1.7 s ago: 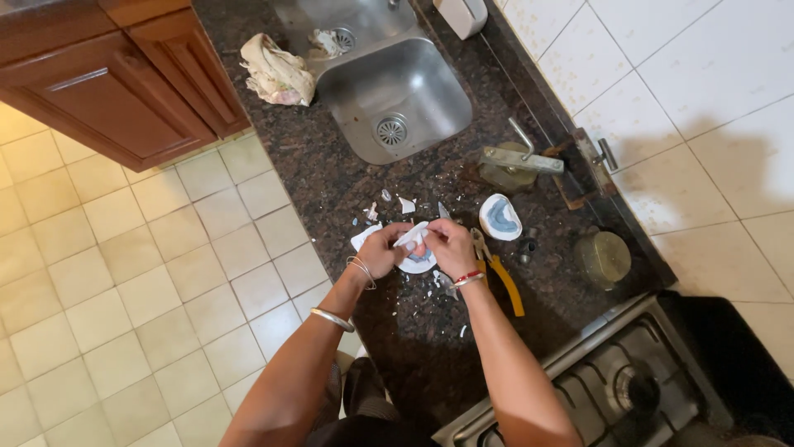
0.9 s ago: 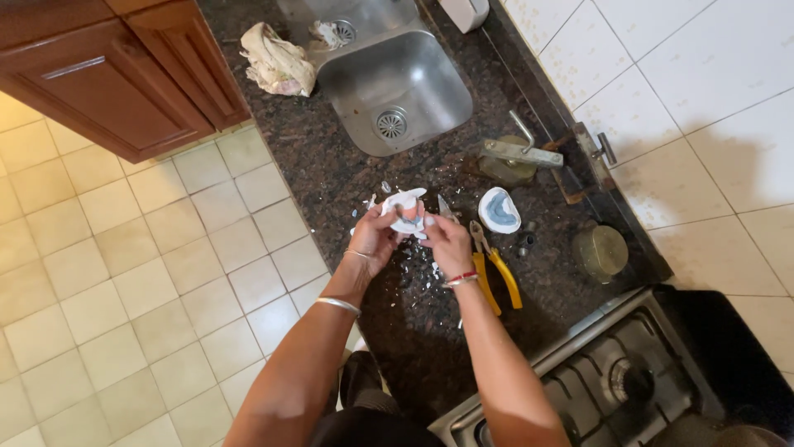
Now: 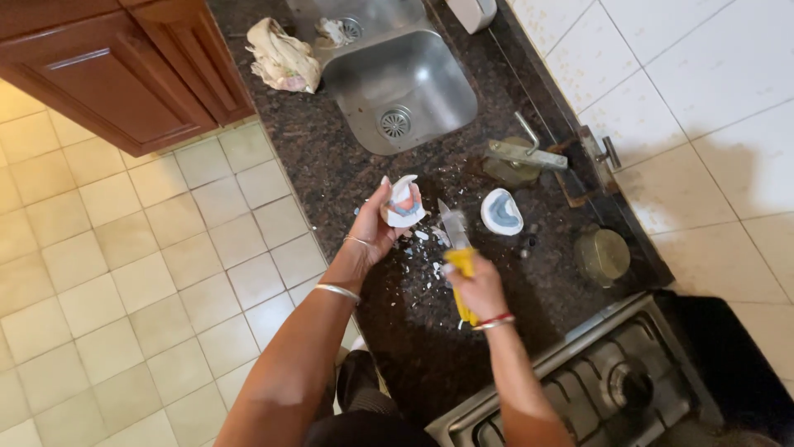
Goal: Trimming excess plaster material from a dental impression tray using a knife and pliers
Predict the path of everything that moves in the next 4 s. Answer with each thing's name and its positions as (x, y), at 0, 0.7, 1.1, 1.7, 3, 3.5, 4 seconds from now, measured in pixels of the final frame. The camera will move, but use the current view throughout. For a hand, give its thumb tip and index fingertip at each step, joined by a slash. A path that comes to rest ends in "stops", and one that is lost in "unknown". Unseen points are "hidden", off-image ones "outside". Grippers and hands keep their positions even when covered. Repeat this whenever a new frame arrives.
white plaster dental mold with pink and blue center: (403, 204) (408, 204) (407, 223) (400, 224) (411, 215) (406, 215) (415, 225)
yellow-handled pliers: (462, 264) (429, 269) (425, 286) (433, 288) (413, 290) (437, 280) (455, 272)
left hand: (390, 177)/(403, 185) (409, 192)/(406, 188) (417, 209)/(411, 207) (396, 206)/(391, 210) (399, 201)/(401, 207) (395, 201)/(398, 208) (402, 210)/(403, 212)
right hand: (450, 271)/(453, 258) (421, 286)/(419, 266) (414, 302)/(413, 287) (424, 305)/(417, 287) (402, 301)/(398, 274) (422, 299)/(426, 267) (436, 289)/(445, 258)

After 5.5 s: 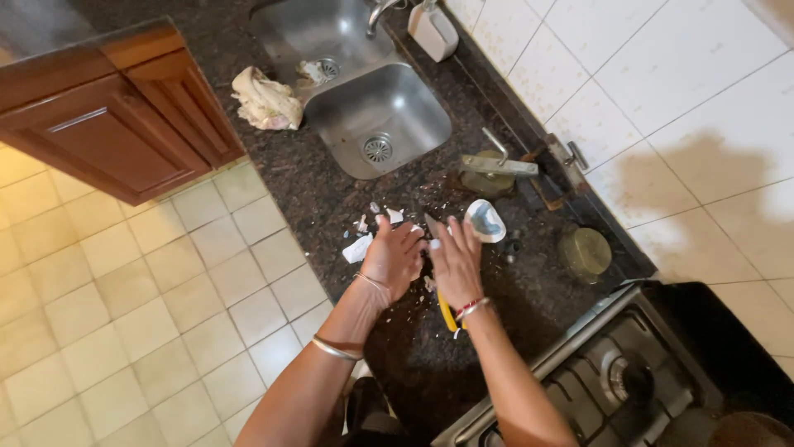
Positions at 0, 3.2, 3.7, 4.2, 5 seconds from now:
yellow-handled pliers: (444, 302) (444, 302) (444, 302) (444, 302) (444, 276)
right hand: (427, 241)/(430, 224) (687, 137)/(697, 88) unknown

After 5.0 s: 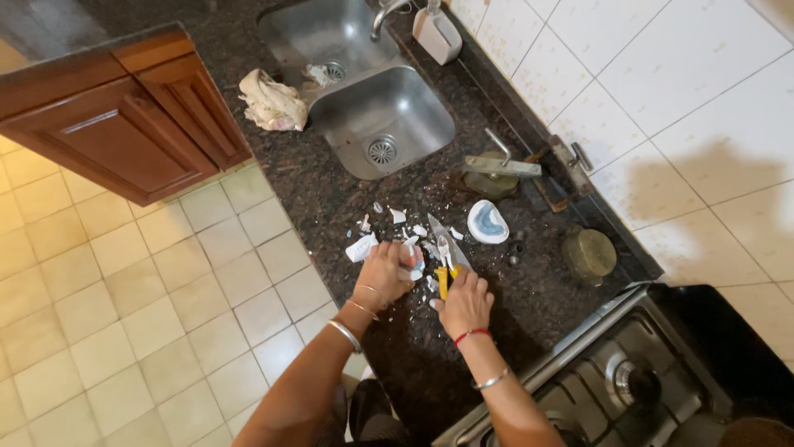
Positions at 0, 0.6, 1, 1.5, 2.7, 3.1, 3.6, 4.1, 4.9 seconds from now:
white plaster dental mold with pink and blue center: (409, 260) (404, 231) (402, 225) (407, 226) (407, 246) (404, 245) (404, 250) (406, 242) (404, 239)
yellow-handled pliers: (449, 277) (438, 289) (430, 298) (423, 296) (449, 296) (449, 296) (449, 296) (449, 296) (449, 286)
left hand: (414, 285)/(399, 243) (396, 225)/(391, 215) (385, 203)/(398, 206) (406, 217)/(410, 210) (401, 215)/(414, 225) (397, 215)/(408, 227) (388, 221)/(408, 232) (402, 235)/(407, 219) (404, 231)/(392, 223)
right hand: (433, 301)/(465, 269) (427, 297)/(424, 282) (422, 303)/(423, 293) (411, 323)/(422, 276) (404, 264)/(406, 257) (410, 255)/(410, 257) (435, 229)/(436, 232) (424, 243)/(424, 227) (445, 288)/(452, 263)

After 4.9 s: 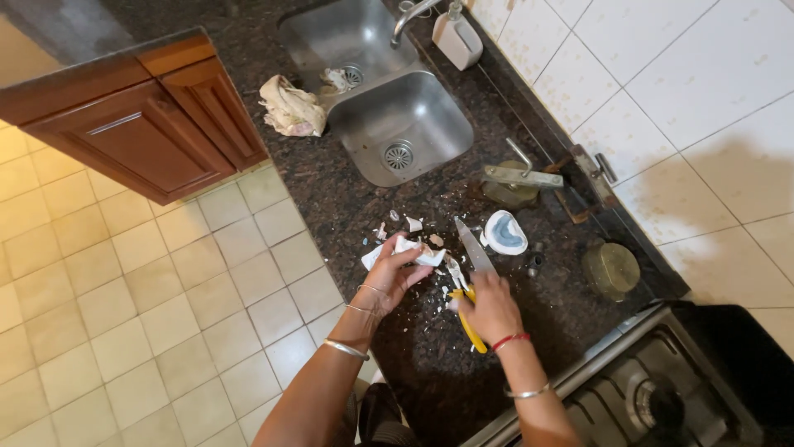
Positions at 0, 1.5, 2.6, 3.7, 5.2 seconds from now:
white plaster dental mold with pink and blue center: (419, 253) (408, 235) (413, 247) (416, 251) (420, 237)
yellow-handled pliers: (464, 302) (445, 297) (451, 306) (457, 301) (465, 302)
left hand: (420, 246)/(407, 236) (412, 242)/(399, 217) (422, 259)/(409, 233) (416, 251)/(407, 235) (413, 241)/(414, 216)
right hand: (460, 303)/(467, 278) (432, 318)/(437, 269) (434, 304)/(436, 298) (454, 312)/(445, 281) (456, 320)/(445, 278)

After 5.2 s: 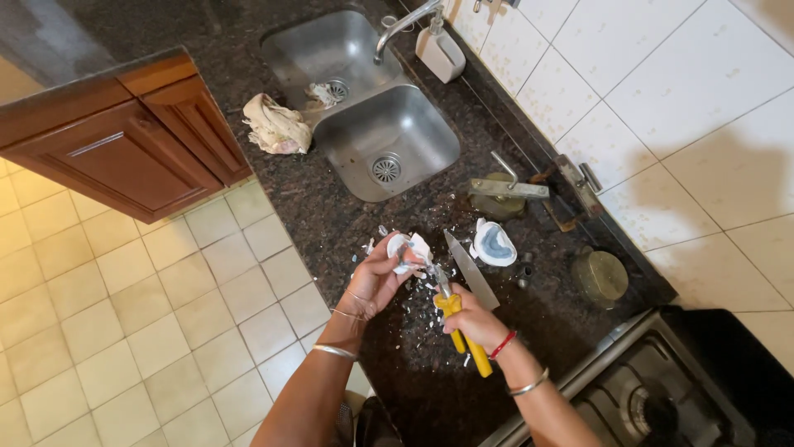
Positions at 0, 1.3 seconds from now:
white plaster dental mold with pink and blue center: (408, 252) (404, 287)
left hand: (401, 257)/(401, 231) (400, 254)/(392, 279)
right hand: (447, 334)/(435, 292) (495, 330)/(504, 329)

